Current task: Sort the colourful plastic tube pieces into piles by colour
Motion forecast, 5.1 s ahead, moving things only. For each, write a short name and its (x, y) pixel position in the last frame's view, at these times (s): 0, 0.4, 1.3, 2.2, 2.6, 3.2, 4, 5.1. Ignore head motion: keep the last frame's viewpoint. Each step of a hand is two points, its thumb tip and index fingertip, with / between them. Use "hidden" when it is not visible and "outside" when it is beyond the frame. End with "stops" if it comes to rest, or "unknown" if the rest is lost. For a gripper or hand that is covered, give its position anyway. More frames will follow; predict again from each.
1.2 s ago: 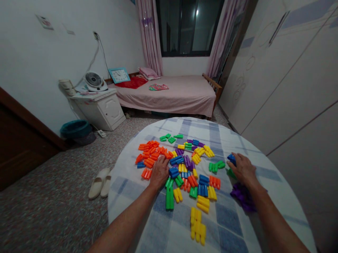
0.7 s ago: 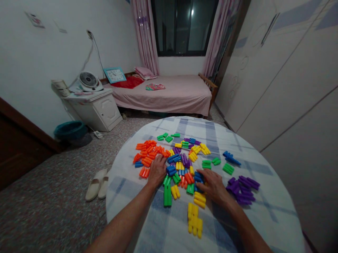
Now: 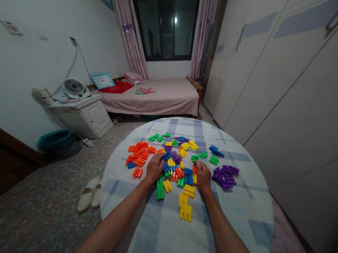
handful of blue tube pieces: (166, 160) (167, 153) (190, 174) (190, 176) (190, 179) (191, 182) (189, 160) (123, 169)
left hand: (162, 160)/(165, 155) (166, 155)/(166, 153) (185, 177)/(192, 169) (188, 187)/(192, 173) (190, 186)/(193, 173) (192, 191)/(193, 178) (191, 164)/(189, 163) (121, 169)/(118, 163)

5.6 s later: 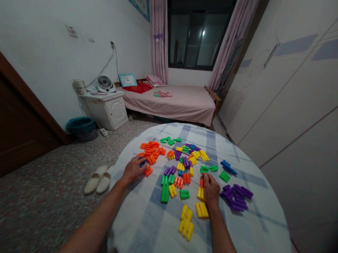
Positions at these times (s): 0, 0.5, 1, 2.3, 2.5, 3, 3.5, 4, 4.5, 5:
orange tube piece: (171, 153) (171, 153) (171, 153) (172, 153) (167, 147) (162, 150) (162, 150) (162, 150) (162, 150) hidden
left hand: (147, 164)/(148, 159) (142, 165)/(143, 162) (147, 176)/(148, 165) (171, 156)/(176, 153) (166, 152)/(172, 147) (170, 157)/(174, 155) (174, 167)/(176, 162) (171, 171)/(173, 168) stops
right hand: (206, 175)/(202, 175) (206, 176)/(202, 175) (206, 176)/(202, 175) (206, 175)/(202, 175) (206, 175)/(202, 175) (206, 175)/(202, 175) (206, 175)/(201, 175) (205, 176)/(201, 175) (183, 178)/(182, 173) (180, 173)/(185, 169)

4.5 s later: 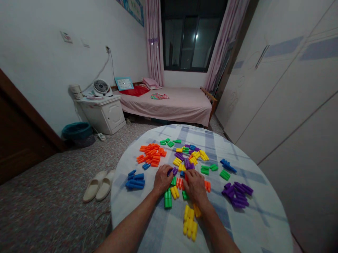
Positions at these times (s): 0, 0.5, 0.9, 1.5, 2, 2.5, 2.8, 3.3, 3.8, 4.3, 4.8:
blue tube piece: (182, 174) (182, 174) (182, 174) (182, 174) (182, 174) (182, 174) (186, 175) (186, 174) (192, 177) (199, 180) (167, 162)
yellow tube piece: (182, 167) (182, 167) (182, 167) (182, 167) (182, 167) hidden hidden hidden hidden (199, 185) (204, 183)
left hand: (172, 172)/(174, 170) (172, 172)/(174, 170) (178, 178)/(180, 170) (181, 180)/(181, 174) (184, 177)/(184, 171) (186, 177)/(187, 170) (184, 173)/(186, 170) (184, 176)/(187, 171) (197, 168)/(196, 166) (200, 181)/(201, 177) (169, 165)/(170, 160)
right hand: (185, 179)/(183, 173) (181, 173)/(185, 169) (186, 174)/(184, 170) (208, 182)/(205, 178) (207, 181)/(204, 178) (207, 181)/(204, 178) (207, 182)/(204, 178) (207, 181)/(204, 178) (197, 182)/(200, 171) (197, 183)/(197, 176) (201, 182)/(201, 177)

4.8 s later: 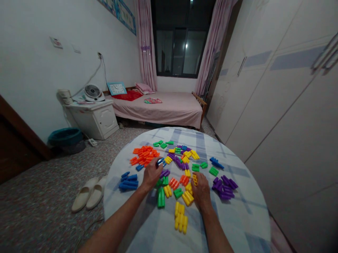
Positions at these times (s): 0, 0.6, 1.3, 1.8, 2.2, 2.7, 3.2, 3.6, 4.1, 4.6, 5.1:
bunch of blue tube pieces: (217, 163) (217, 163) (217, 163) (217, 163) (217, 163) (217, 163) (217, 163) (217, 163) (216, 162) (215, 160) (211, 158)
blue tube piece: (160, 162) (124, 177) stops
yellow tube piece: (195, 180) (195, 180) (195, 180) (184, 166) (181, 168) (178, 162) (175, 166) (185, 165) (211, 155) (205, 158) (205, 158)
purple tube piece: (185, 167) (185, 167) (185, 167) (179, 164) (175, 166) (175, 166) (173, 164) (182, 164) (189, 167) stops
left hand: (161, 164)/(163, 160) (149, 174)/(152, 171) (168, 176)/(169, 170) (167, 176)/(169, 170) unknown
right hand: (192, 179)/(192, 175) (192, 179)/(192, 175) (192, 179)/(192, 175) (184, 168)/(182, 162) (183, 171)/(179, 165) (179, 164)/(176, 158) (175, 168)/(172, 162) (184, 166)/(183, 161) (209, 156)/(211, 152) (215, 161)/(214, 158) (208, 159)/(208, 156)

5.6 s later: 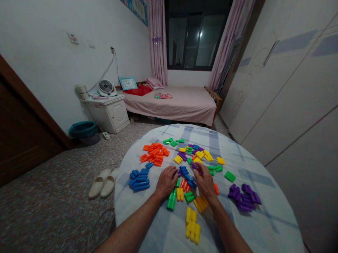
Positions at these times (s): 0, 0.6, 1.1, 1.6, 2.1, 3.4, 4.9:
bunch of blue tube pieces: (187, 177) (193, 182) (187, 170) (137, 168) (136, 166) stops
left hand: (177, 174)/(179, 170) (196, 190)/(196, 175) (183, 172)/(188, 167) (140, 170)/(138, 163) (132, 165)/(133, 161) (182, 169)/(185, 167) (184, 155)/(188, 153)
right hand: (195, 171)/(195, 164) (211, 180)/(208, 175) (211, 180)/(207, 176) (210, 181)/(207, 177) (210, 181)/(207, 177) (211, 181)/(207, 177) (200, 196)/(202, 181)

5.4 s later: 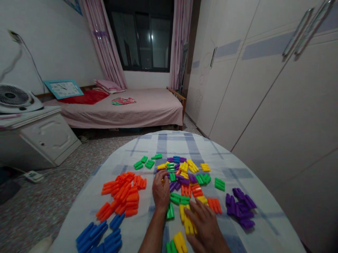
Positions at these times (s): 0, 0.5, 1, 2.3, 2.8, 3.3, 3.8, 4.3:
yellow tube piece: (205, 167) (205, 167) (205, 167) hidden hidden hidden (195, 167) (202, 168)
bunch of yellow tube pieces: (189, 220) (187, 212) (196, 194) (189, 200) stops
long green tube piece: (172, 247) (174, 232) (177, 216) stops
yellow tube piece: (180, 242) (184, 234) (189, 225) stops

